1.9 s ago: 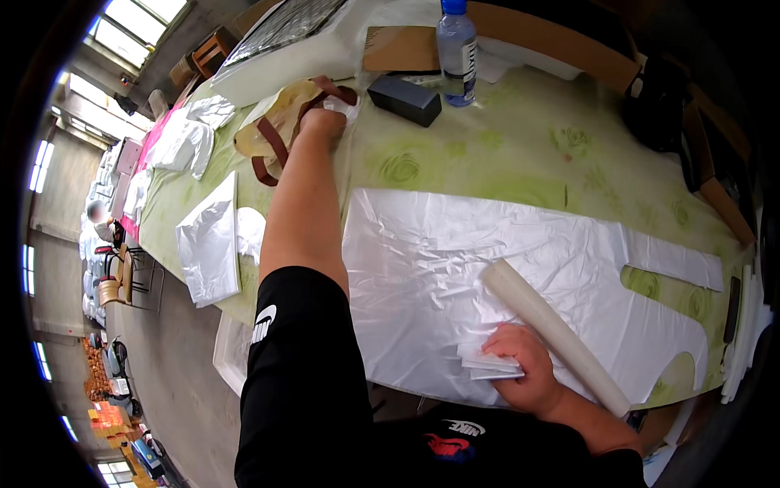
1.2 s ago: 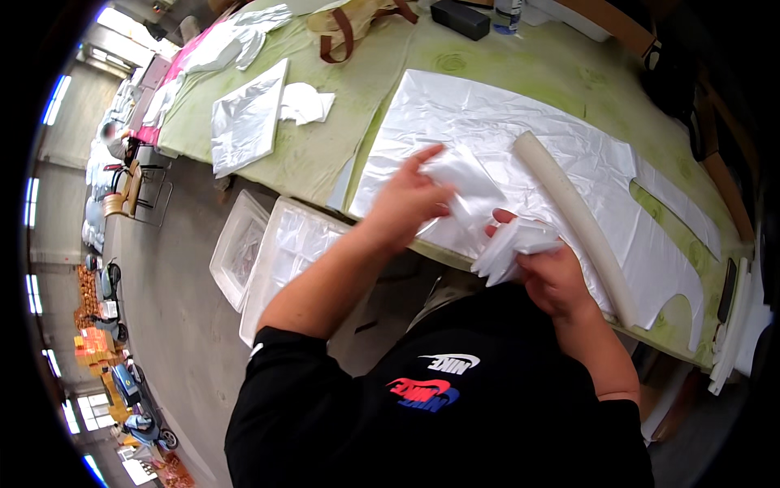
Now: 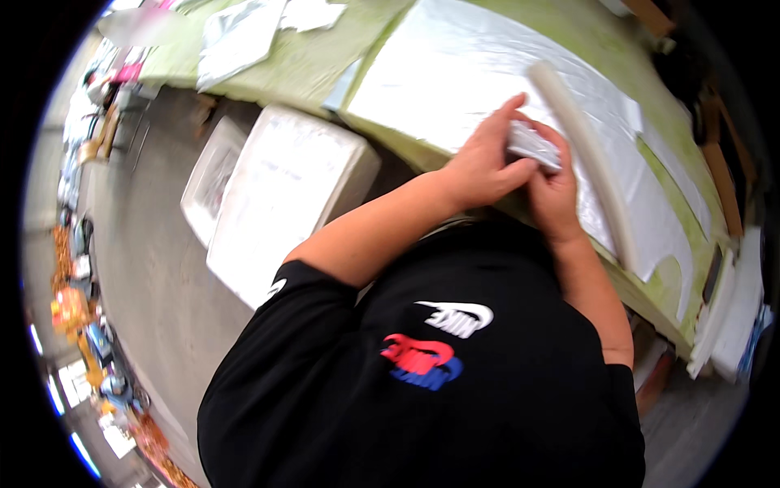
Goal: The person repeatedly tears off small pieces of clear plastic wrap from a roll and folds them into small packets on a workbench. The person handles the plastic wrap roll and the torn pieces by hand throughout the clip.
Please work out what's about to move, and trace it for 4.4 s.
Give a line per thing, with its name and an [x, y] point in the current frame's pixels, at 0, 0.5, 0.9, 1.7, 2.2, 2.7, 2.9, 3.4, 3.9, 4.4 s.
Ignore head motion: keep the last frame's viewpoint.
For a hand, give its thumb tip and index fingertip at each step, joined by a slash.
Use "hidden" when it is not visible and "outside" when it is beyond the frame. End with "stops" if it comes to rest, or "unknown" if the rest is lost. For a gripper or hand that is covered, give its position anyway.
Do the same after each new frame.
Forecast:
stack of folded plastic packets: [534, 146] [517, 156] [305, 146] [281, 182] hidden hidden hidden hidden hidden hidden
left hand: [523, 162]/[517, 96] [505, 176]/[490, 122] [290, 154]/[290, 131] [289, 187]/[279, 164] [277, 198]/[267, 174] [270, 194]/[266, 197] [283, 193]/[277, 192] [311, 220]/[296, 212] [254, 195]/[239, 182] [288, 198]/[276, 178]
right hand: [522, 156]/[536, 123] [517, 167]/[520, 135] [488, 199]/[484, 154] [475, 211]/[464, 179] unknown

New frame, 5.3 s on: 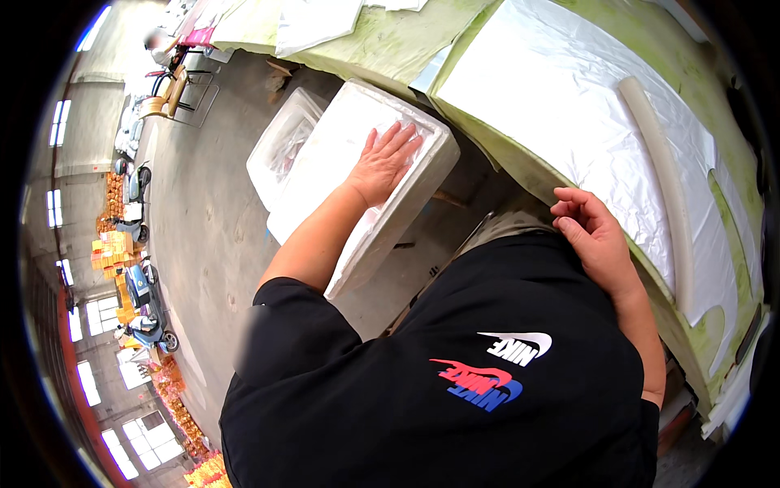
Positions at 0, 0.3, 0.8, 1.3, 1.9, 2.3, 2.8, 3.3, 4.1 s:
long white roll: [668, 189] [668, 189] [668, 189] [668, 189] [675, 197] [731, 258] [723, 253] [718, 247] [686, 213]
left hand: [408, 167]/[420, 139] [410, 165]/[419, 135] [392, 148]/[380, 113] [375, 137]/[351, 101] [634, 185]/[649, 135] [632, 195]/[642, 152] [624, 188]/[638, 148] [611, 175]/[627, 138] [551, 94]/[535, 49]
right hand: [561, 222]/[556, 193] [560, 222]/[555, 193] [560, 221]/[555, 193] [605, 229]/[610, 199] [658, 291]/[682, 265] [695, 310]/[719, 291] [673, 325]/[704, 306] [672, 318]/[700, 298] [653, 291]/[673, 262]

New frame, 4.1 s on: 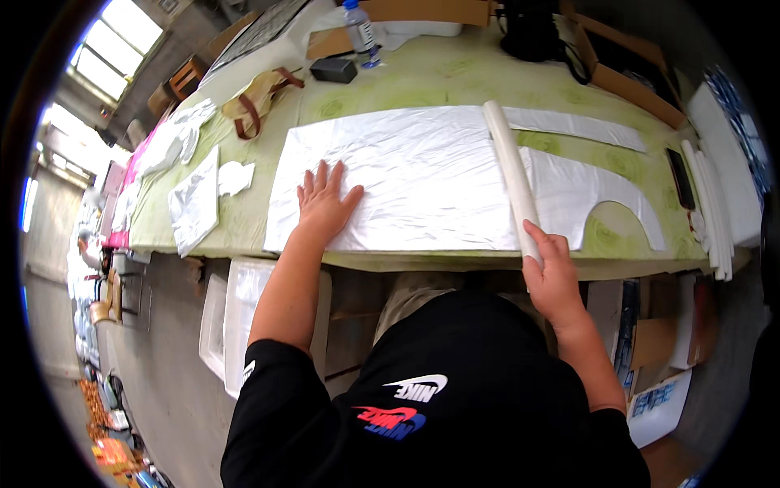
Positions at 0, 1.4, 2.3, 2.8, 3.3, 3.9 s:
long white roll: [516, 181] [501, 204] [499, 193] stops
thin clear plastic sheet: [445, 181] [445, 181] [523, 181] [537, 177] [546, 199] [445, 191]
left hand: [361, 190]/[337, 164] [504, 229]/[509, 201] [559, 221]/[555, 215] [560, 216]/[554, 212] [612, 193]/[609, 167] [368, 167]/[359, 152]
right hand: [529, 261]/[527, 225] [490, 302]/[502, 261] [552, 287]/[555, 271] [613, 186]/[628, 165] [614, 193]/[623, 165] [626, 188]/[631, 176]

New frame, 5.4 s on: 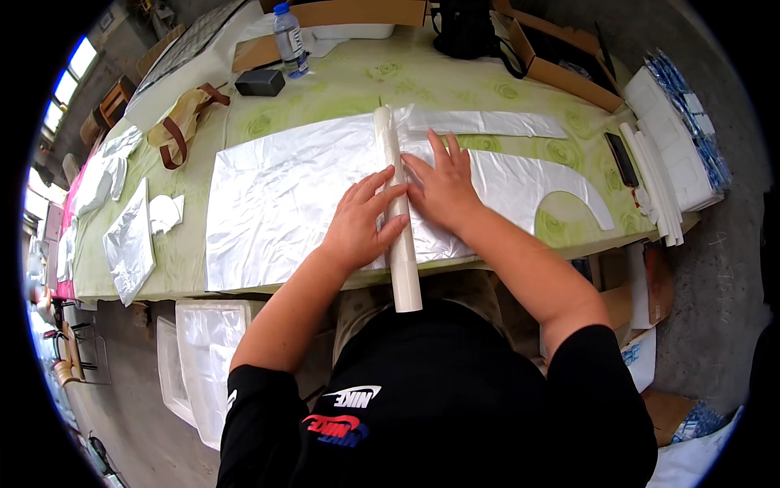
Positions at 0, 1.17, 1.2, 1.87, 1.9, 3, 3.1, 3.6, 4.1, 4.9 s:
long white roll: [397, 205] [390, 205] [386, 205] [368, 209] [367, 210] [260, 217] [246, 210] [210, 209] [341, 195] [426, 228]
thin clear plastic sheet: [420, 177] [414, 172] [404, 174] [358, 189] [359, 189] [259, 207] [246, 204] [211, 201] [336, 180] [349, 147]
left hand: [404, 220]/[402, 188] [375, 217]/[387, 193] [369, 216]/[381, 193] [328, 207]/[344, 197] [323, 204]/[340, 196] [248, 236]/[243, 201] [250, 228]/[242, 188] [224, 217]/[197, 210] [326, 151]/[347, 149] [345, 116]/[325, 106]
right hand: [411, 185]/[407, 157] [426, 190]/[431, 144] [403, 205]/[401, 153] [361, 255]/[349, 245] [363, 256]/[351, 248] [382, 294]/[373, 292] [383, 296]/[375, 293] [395, 298]/[387, 295] [367, 290]/[369, 230] [516, 344]/[493, 301]

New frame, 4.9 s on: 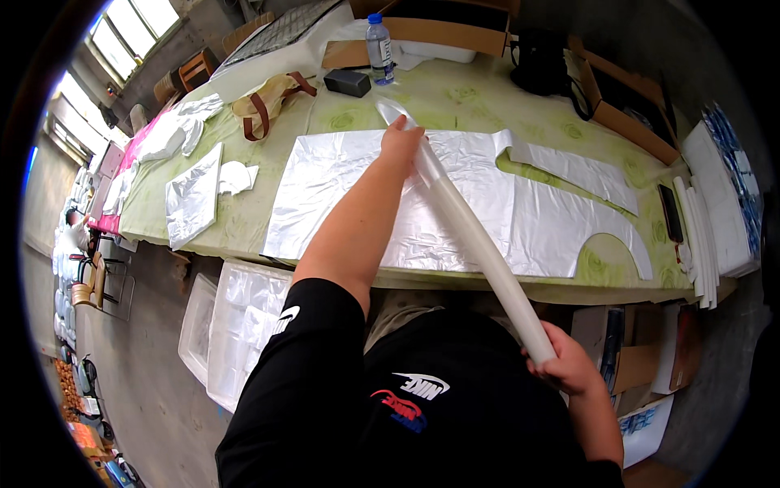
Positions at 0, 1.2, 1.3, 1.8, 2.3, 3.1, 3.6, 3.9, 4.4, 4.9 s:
long white roll: [478, 244] [463, 201] [470, 190] [505, 177] stops
thin clear plastic sheet: [420, 159] [432, 246] [434, 234] [436, 253] [438, 256] [440, 251] [435, 197] [435, 199] [447, 258] [452, 248]
left hand: [422, 129]/[404, 117] [433, 252]/[435, 245] [430, 301]/[441, 290] [456, 195]/[445, 162] [476, 208]/[459, 169] [429, 270]/[448, 231] [426, 233]/[421, 186] [451, 239]/[448, 190] [430, 297]/[460, 252] [428, 246]/[437, 218]
right hand: [538, 368]/[525, 324] [519, 262]/[521, 225] [522, 248]/[525, 213] [456, 299]/[461, 302] [432, 295]/[435, 311] [467, 272]/[468, 252] [450, 212]/[455, 220] [450, 212]/[455, 217] [469, 287]/[470, 260] [471, 256]/[470, 246]

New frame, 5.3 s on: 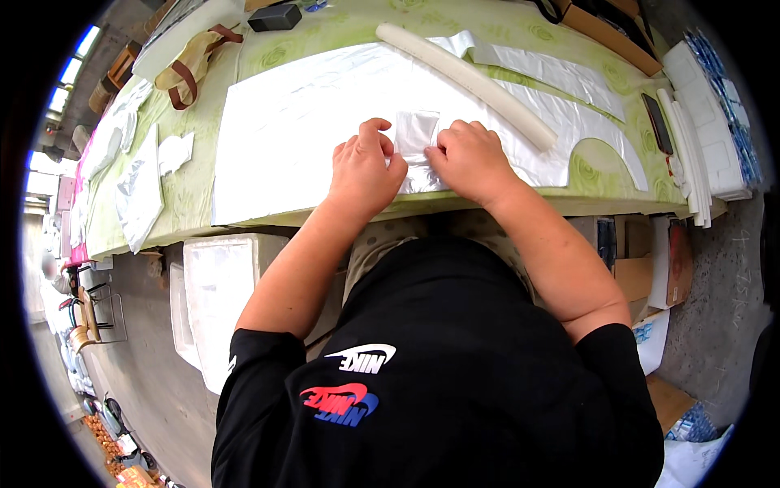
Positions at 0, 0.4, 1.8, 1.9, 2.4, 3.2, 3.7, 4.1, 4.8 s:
long white roll: [472, 79] [472, 79] [472, 79] [472, 79] [472, 79] [459, 146] stops
thin clear plastic sheet: [417, 137] [420, 140] [255, 66] [252, 61] stops
thin clear plastic sheet: [420, 104] [420, 104] [420, 104] [420, 104] [420, 104] [420, 104] [516, 122] [537, 141] [578, 144]
left hand: [394, 158]/[384, 128] [417, 165]/[418, 124] [252, 62]/[235, 61] [249, 57]/[233, 55] [283, 63]/[265, 50] [475, 160]/[481, 122] [535, 172]/[530, 158] [534, 146]/[526, 147] [592, 122]/[579, 104]
right hand: [433, 151]/[445, 155] [431, 148]/[432, 119] [449, 180]/[446, 170] [448, 185]/[443, 175] [446, 190]/[440, 180] [488, 231]/[501, 196] [514, 223]/[514, 202] [539, 202]/[538, 182] [580, 137]/[589, 100]

